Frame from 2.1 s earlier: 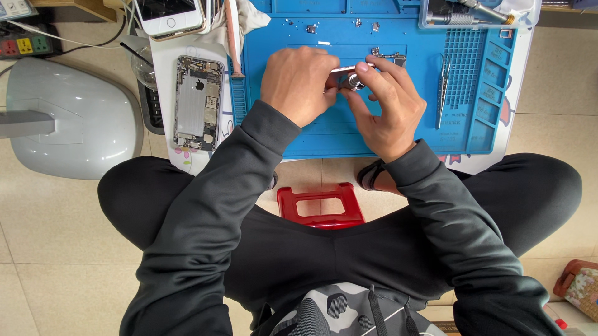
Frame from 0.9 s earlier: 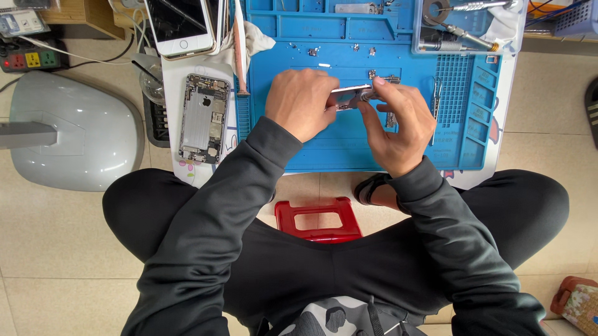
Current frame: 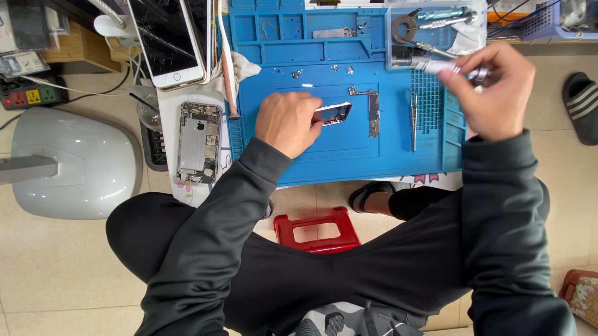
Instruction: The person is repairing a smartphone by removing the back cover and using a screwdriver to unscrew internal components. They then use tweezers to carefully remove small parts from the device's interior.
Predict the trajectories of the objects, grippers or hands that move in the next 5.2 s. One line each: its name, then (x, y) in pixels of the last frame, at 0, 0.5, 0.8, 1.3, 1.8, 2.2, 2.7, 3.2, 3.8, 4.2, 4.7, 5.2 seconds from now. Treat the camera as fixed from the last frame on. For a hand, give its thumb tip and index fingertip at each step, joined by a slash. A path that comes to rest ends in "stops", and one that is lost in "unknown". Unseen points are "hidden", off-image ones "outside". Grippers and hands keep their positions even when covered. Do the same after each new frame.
silver precision screwdriver: (450, 70) (445, 46) (443, 38) stops
curved metal tweezers: (414, 121) (414, 121) (414, 121) (414, 108) (368, 141) (377, 124) (353, 126) (353, 127) (351, 127) (351, 127) (352, 128) (352, 138)
right hand: (442, 68)/(463, 70) (441, 46)/(444, 35) (444, 63)/(448, 69) (410, 114)/(419, 110) (350, 145)/(350, 140) (359, 119)/(356, 122) (342, 122)/(339, 124) (342, 123)/(340, 125) (338, 122)/(338, 124) (339, 122)/(339, 124) (340, 123)/(340, 125) (338, 131)/(338, 131)

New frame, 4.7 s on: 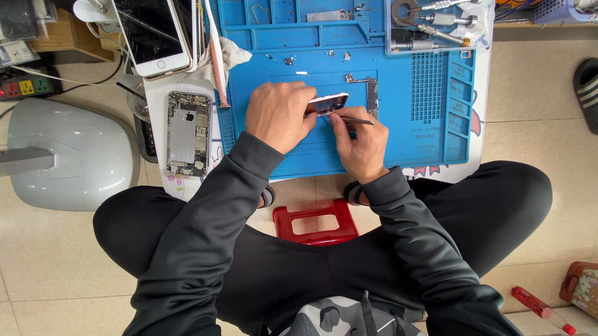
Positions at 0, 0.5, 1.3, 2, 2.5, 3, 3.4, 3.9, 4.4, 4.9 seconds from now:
curved metal tweezers: (348, 119) (347, 129) (350, 132) (359, 125) (358, 123) (356, 124) (356, 126) (356, 135) stops
right hand: (335, 114)/(335, 115) (333, 122)/(333, 122) (335, 126)/(336, 127) (344, 117)/(344, 118) (345, 117)/(344, 117) (342, 118)/(341, 118) (343, 119)/(343, 118) (341, 121)/(337, 119) (342, 125)/(337, 119) (342, 126)/(336, 120)

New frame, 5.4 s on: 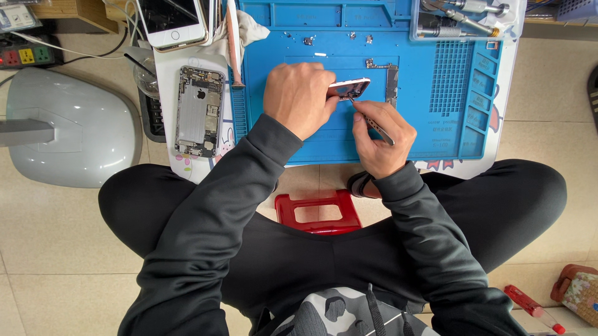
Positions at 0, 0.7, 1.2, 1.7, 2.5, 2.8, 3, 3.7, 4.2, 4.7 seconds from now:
left hand: (337, 96)/(322, 96) (323, 95)/(323, 94) (327, 97)/(329, 91) (328, 97)/(330, 92) (330, 94)/(328, 90) (332, 97)/(328, 90) (331, 96)/(327, 90) stops
right hand: (361, 112)/(355, 105) (360, 112)/(353, 106) (361, 108)/(353, 102) (360, 109)/(352, 103) (360, 112)/(353, 108) (354, 115)/(346, 107) stops

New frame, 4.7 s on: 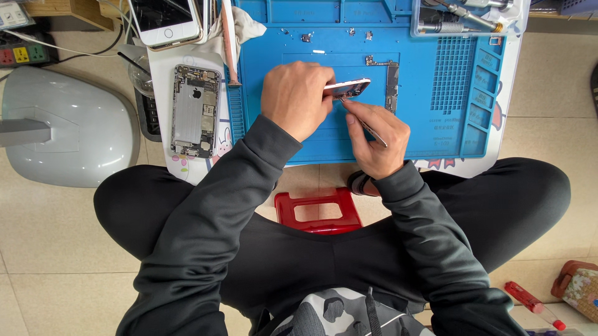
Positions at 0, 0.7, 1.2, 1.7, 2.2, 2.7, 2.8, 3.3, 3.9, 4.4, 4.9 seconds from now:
curved metal tweezers: (366, 125) (364, 125) (363, 125) (365, 123) (369, 118) (368, 119) (367, 118) (370, 117) (366, 120) (364, 120) (403, 122)
left hand: (328, 92)/(324, 94) (328, 93)/(326, 91) (328, 92)/(326, 91) (324, 94)/(324, 95) (323, 96)/(334, 80) (326, 96)/(335, 79) (326, 96)/(335, 78) (325, 96)/(334, 85) (324, 98)/(329, 94) (326, 91)/(321, 96) (324, 90)/(319, 99)
right hand: (350, 112)/(344, 105) (350, 114)/(345, 104) (349, 114)/(343, 106) (350, 109)/(340, 105) (352, 103)/(342, 100) (352, 104)/(340, 99) (353, 104)/(340, 99) (353, 104)/(342, 101) (353, 104)/(340, 98) (352, 104)/(340, 98) (386, 109)/(378, 102)

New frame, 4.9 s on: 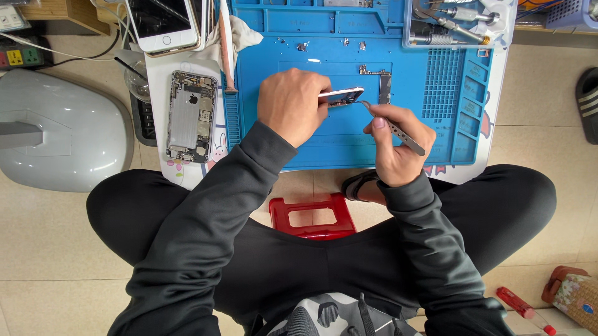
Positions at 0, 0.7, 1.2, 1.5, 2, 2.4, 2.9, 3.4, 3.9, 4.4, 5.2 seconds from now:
curved metal tweezers: (395, 130) (362, 123) (363, 121) (368, 119) (376, 110) (376, 108) (380, 110) (376, 112) (376, 115) (372, 116) (481, 113)
right hand: (378, 117)/(371, 110) (347, 118)/(345, 116) (348, 115)/(347, 115) (356, 113)/(351, 115) (357, 104)/(349, 105) (355, 103)/(349, 105) (358, 104)/(351, 105) (356, 104)/(349, 105) (354, 107)/(347, 106) (354, 107)/(347, 107) (462, 111)/(470, 84)

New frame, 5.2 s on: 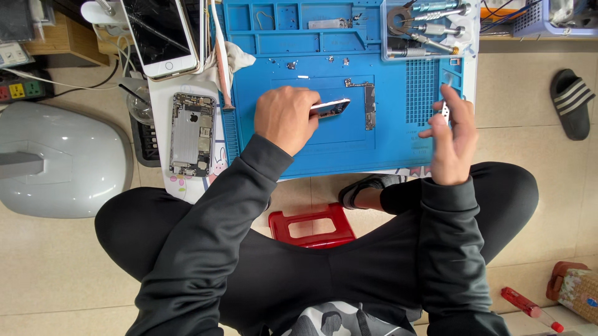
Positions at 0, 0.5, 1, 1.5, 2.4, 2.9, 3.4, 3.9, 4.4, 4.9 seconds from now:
silver precision screwdriver: (440, 30) (440, 30) (440, 30) (442, 27) (362, 111) (342, 95) stops
curved metal tweezers: (446, 109) (436, 115) (429, 108) stops
left hand: (310, 110)/(307, 118) (307, 110)/(303, 121) (311, 113)/(309, 115) (309, 111)/(306, 117) (308, 112)/(308, 118) (309, 114)/(309, 112) (310, 117)/(313, 106) (309, 117)/(314, 104) (309, 113)/(305, 116) (309, 113)/(305, 116)
right hand: (438, 113)/(443, 89) (429, 123)/(437, 107) (465, 33)/(467, 33) (451, 32)/(456, 27) (354, 111)/(350, 110) (333, 95)/(336, 97) stops

